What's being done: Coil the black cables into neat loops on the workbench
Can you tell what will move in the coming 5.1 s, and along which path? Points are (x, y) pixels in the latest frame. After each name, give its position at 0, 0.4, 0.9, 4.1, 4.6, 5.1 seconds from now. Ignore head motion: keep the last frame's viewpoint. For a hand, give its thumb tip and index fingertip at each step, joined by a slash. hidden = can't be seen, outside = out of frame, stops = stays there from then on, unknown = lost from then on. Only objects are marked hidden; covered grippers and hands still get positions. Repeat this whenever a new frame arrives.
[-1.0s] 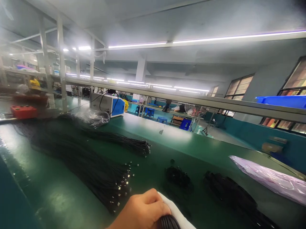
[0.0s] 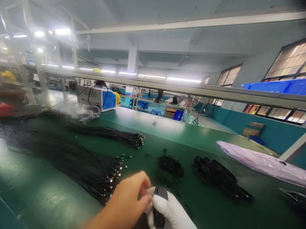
black cable: (158, 202) (158, 206) (153, 207) (163, 199) (159, 193) (156, 199)
left hand: (146, 203)/(151, 197) (144, 203)/(150, 198) (143, 200)/(148, 203) (161, 192)/(168, 183) (154, 179)/(157, 181) (153, 198)/(150, 203)

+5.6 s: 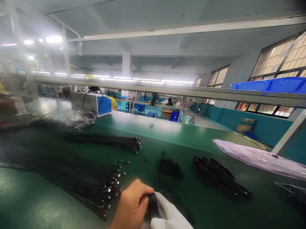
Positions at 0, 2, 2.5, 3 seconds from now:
black cable: (153, 206) hidden hidden (217, 165)
black cable: hidden hidden (90, 157) (148, 206)
left hand: (142, 196)/(153, 193) (121, 191)/(125, 188) (96, 155)/(96, 154) (141, 191)/(148, 190)

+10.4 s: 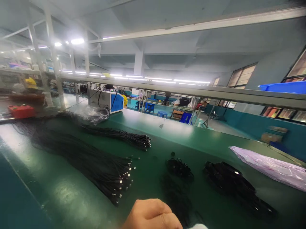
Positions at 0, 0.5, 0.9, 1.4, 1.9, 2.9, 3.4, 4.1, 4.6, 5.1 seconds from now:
black cable: hidden (168, 217) (169, 219) (165, 216) (164, 217) (192, 194) (184, 196) (187, 203) (165, 208) (183, 213)
small black band: hidden hidden hidden hidden hidden (165, 189) (169, 196) (161, 200) hidden hidden

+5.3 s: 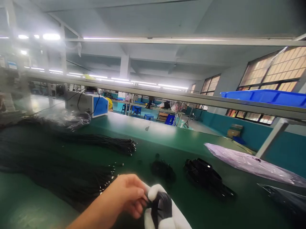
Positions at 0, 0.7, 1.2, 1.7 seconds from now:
black cable: (162, 209) (147, 208) (145, 205) (141, 212)
left hand: (147, 193)/(146, 193) (139, 197)/(149, 196) (138, 191)/(143, 187) (146, 193)/(150, 193)
right hand: (160, 223)/(153, 199) (153, 202)/(139, 201) (150, 189)/(138, 196) (148, 198)/(136, 198)

